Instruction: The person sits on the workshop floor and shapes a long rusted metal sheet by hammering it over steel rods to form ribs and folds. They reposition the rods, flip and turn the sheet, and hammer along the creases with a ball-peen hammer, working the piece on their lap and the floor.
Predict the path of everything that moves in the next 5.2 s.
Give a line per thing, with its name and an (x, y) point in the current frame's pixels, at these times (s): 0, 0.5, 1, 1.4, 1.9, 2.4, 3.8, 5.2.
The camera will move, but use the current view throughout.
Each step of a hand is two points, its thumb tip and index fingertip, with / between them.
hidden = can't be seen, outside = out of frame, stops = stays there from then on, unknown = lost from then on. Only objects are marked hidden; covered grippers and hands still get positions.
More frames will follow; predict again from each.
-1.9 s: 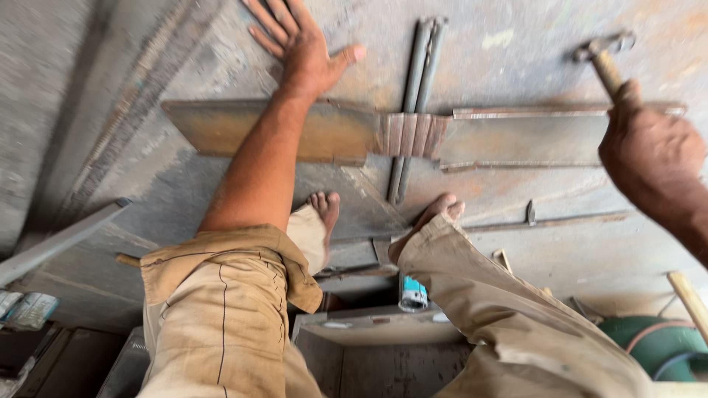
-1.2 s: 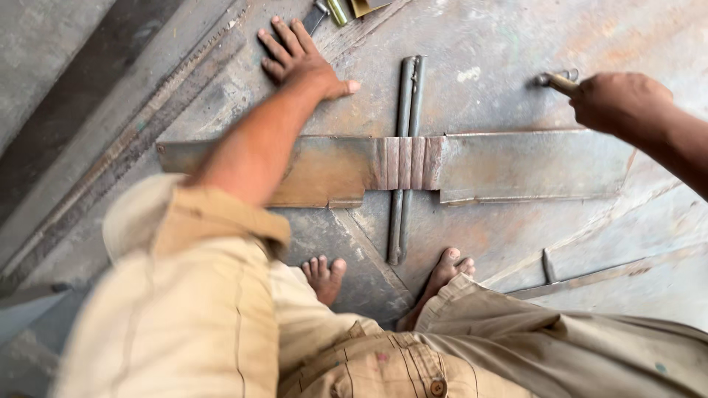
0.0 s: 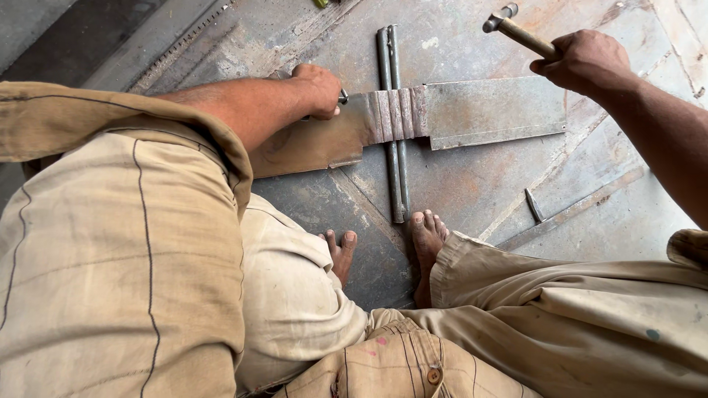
long rusted ribbed metal sheet: (396, 114) (388, 122) (379, 135) (378, 138) (380, 140) (374, 138) (389, 133) (389, 133)
wooden-handled ball-peen hammer: (533, 43) (435, 85) (418, 110) (417, 111) (417, 110) (403, 102) hidden (459, 58)
wide-bladed steel chisel: (337, 101) (328, 119) (317, 135) (315, 131) (315, 129) (343, 106) (372, 120) (340, 102)
left hand: (336, 115)/(325, 97) (362, 131)/(322, 115) (348, 147)/(312, 131) (344, 148)/(311, 132) (343, 147)/(308, 135) (351, 98)/(338, 95) (385, 126)/(376, 93) (350, 98)/(349, 89)
right hand: (527, 69)/(546, 68) (435, 111)/(437, 103) (419, 131)/(424, 120) (420, 133)/(425, 122) (417, 135)/(427, 123) (403, 128)/(421, 123) (462, 42)/(457, 51) (438, 58)/(423, 68)

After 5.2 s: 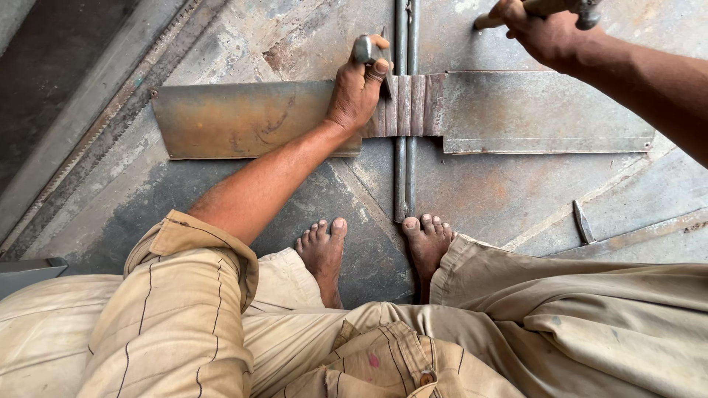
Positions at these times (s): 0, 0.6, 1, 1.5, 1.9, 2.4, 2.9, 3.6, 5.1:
wooden-handled ball-peen hammer: (537, 8) (528, 16) (579, 68) (516, 66) (472, 115) (475, 116) (495, 97) (479, 124) (487, 120)
wide-bladed steel chisel: (373, 64) (405, 87) (408, 87) (409, 92) (413, 102) (415, 99) (418, 102) (413, 102) (418, 97)
left hand: (383, 60)/(386, 48) (418, 91)/(413, 72) (420, 94)/(414, 73) (425, 103)/(413, 70) (428, 111)/(417, 69) (429, 112)/(416, 74) (429, 118)/(418, 87) (421, 117)/(414, 83) (430, 110)/(423, 67)
right hand: (505, 8)/(487, 21) (491, 14)/(484, 24) (536, 18)/(541, 54) (497, 68)/(502, 62) (472, 132)/(490, 129) (485, 131)/(502, 134) (508, 127)/(525, 141) (486, 145)/(505, 149) (507, 151)/(521, 159)

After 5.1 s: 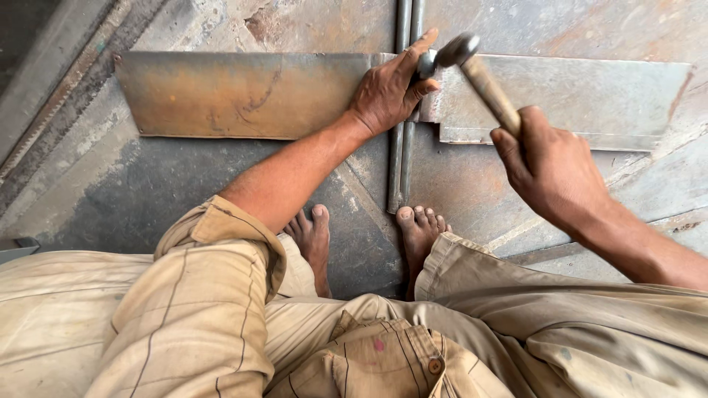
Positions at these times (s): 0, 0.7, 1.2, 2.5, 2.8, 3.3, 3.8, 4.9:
wooden-handled ball-peen hammer: (498, 103) (497, 108) (540, 104) (528, 98) (471, 99) (525, 73) (488, 81) (506, 74)
wide-bladed steel chisel: (423, 71) (427, 72) (429, 78) (400, 61) (400, 66) (413, 66) (417, 59) (403, 62)
left hand: (436, 87)/(431, 36) (438, 88)/(438, 49) (441, 94)/(438, 55) (414, 74)/(407, 39) (415, 75)/(408, 42) (422, 76)/(414, 42) (422, 69)/(417, 35) (419, 77)/(413, 39)
right hand: (516, 138)/(530, 148) (525, 144)/(542, 145) (532, 140)/(551, 149) (520, 127)/(536, 143) (494, 131)/(514, 142) (510, 104)/(530, 110) (494, 118)/(516, 131) (507, 119)/(522, 134)

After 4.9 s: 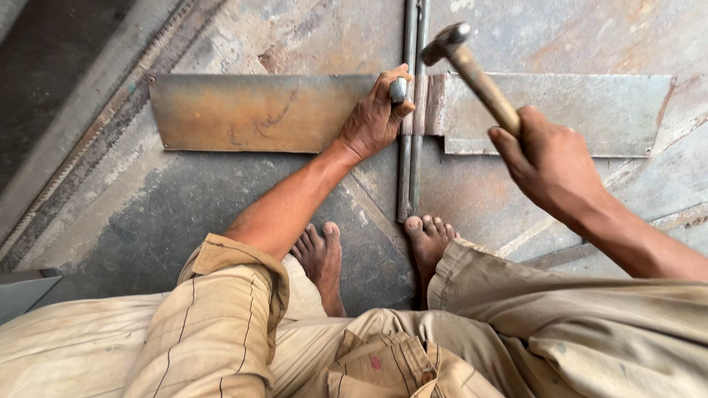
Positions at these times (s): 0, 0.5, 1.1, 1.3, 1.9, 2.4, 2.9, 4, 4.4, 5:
wooden-handled ball-peen hammer: (491, 97) (518, 110) (550, 136) (532, 108) (651, 168) (536, 131) (557, 111) (507, 118) (546, 101) (635, 168)
wide-bladed steel chisel: (398, 94) (414, 95) (421, 108) (422, 103) (441, 97) (441, 101) (399, 63) (412, 98) (399, 70) (426, 99)
left hand: (413, 105)/(405, 74) (429, 111)/(422, 76) (435, 122)/(425, 93) (435, 115)/(427, 90) (449, 120)/(446, 84) (452, 121)/(449, 89) (416, 66)/(414, 61) (426, 111)/(421, 78) (408, 73)/(409, 59) (439, 116)/(433, 83)
right hand: (497, 136)/(513, 149) (532, 138)/(540, 149) (532, 156)/(544, 163) (535, 154)/(553, 165) (566, 158)/(563, 169) (547, 176)/(566, 183) (549, 158)/(567, 175) (517, 160)/(538, 164) (540, 141)/(556, 158) (561, 150)/(567, 146)

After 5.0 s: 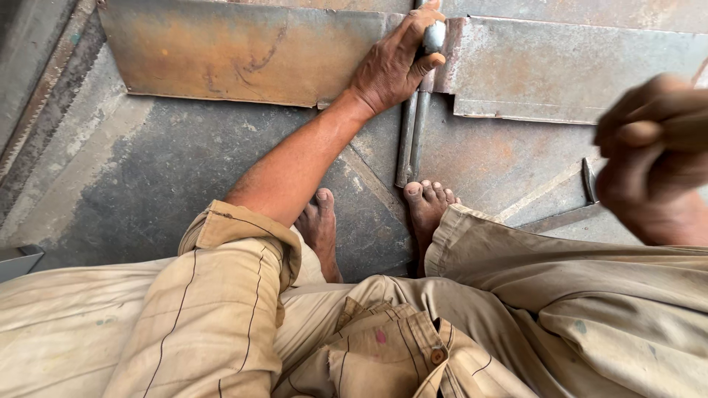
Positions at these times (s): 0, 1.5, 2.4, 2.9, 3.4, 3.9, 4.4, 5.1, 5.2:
long rusted ribbed metal sheet: (425, 57) (425, 57) (476, 18) outside outside outside (518, 29) (533, 19) outside
pair of joined steel rods: (423, 55) (423, 55) (423, 55) (451, 26) (693, 86) outside outside outside outside
wooden-handled ball-peen hammer: (677, 127) (605, 191) stops
wide-bladed steel chisel: (431, 41) (295, 157) (293, 142) stops
left hand: (443, 61)/(437, 19) (322, 149)/(312, 123) outside outside outside (436, 21)/(426, 14) (400, 116)/(391, 102) (396, 120)/(375, 101) (415, 87)/(392, 73)
right hand: (586, 103)/(592, 98) (527, 132)/(551, 106) outside (410, 114)/(441, 78) (551, 113)/(559, 121) (602, 56)/(636, 39) (545, 59)/(553, 16) (521, 97)/(524, 71) (535, 80)/(540, 50)

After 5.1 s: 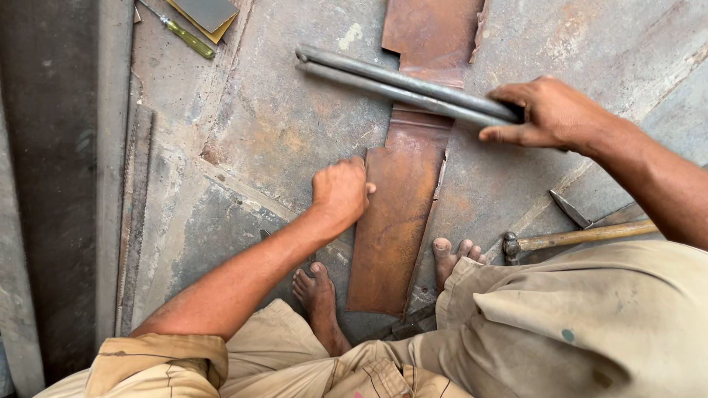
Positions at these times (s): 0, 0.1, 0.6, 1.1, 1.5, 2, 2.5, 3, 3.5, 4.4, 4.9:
long rusted ribbed metal sheet: (421, 116) (430, 96) stops
pair of joined steel rods: (412, 92) (413, 71) (415, 95) (418, 85) (419, 73) (447, 49) (431, 60) (430, 75) (441, 77) (437, 86) (463, 94)
left hand: (374, 187)/(350, 176) (378, 158)/(353, 152) (333, 88)/(351, 51) (337, 89)/(357, 49) (341, 84)/(352, 49) (349, 59)/(344, 41) (342, 68)/(346, 49) (362, 88)/(363, 50) (358, 83)/(356, 52) (377, 57)/(387, 6) (386, 104)/(390, 99)
right hand: (484, 138)/(486, 105) (493, 118)/(492, 84) (483, 130)/(489, 91) (475, 117)/(484, 78) (478, 106)/(488, 72) (500, 50)/(502, 66) (492, 85)/(497, 60) (493, 104)/(499, 66) (511, 108)/(523, 75) (604, 131)/(631, 83) (555, 49)/(564, 36)

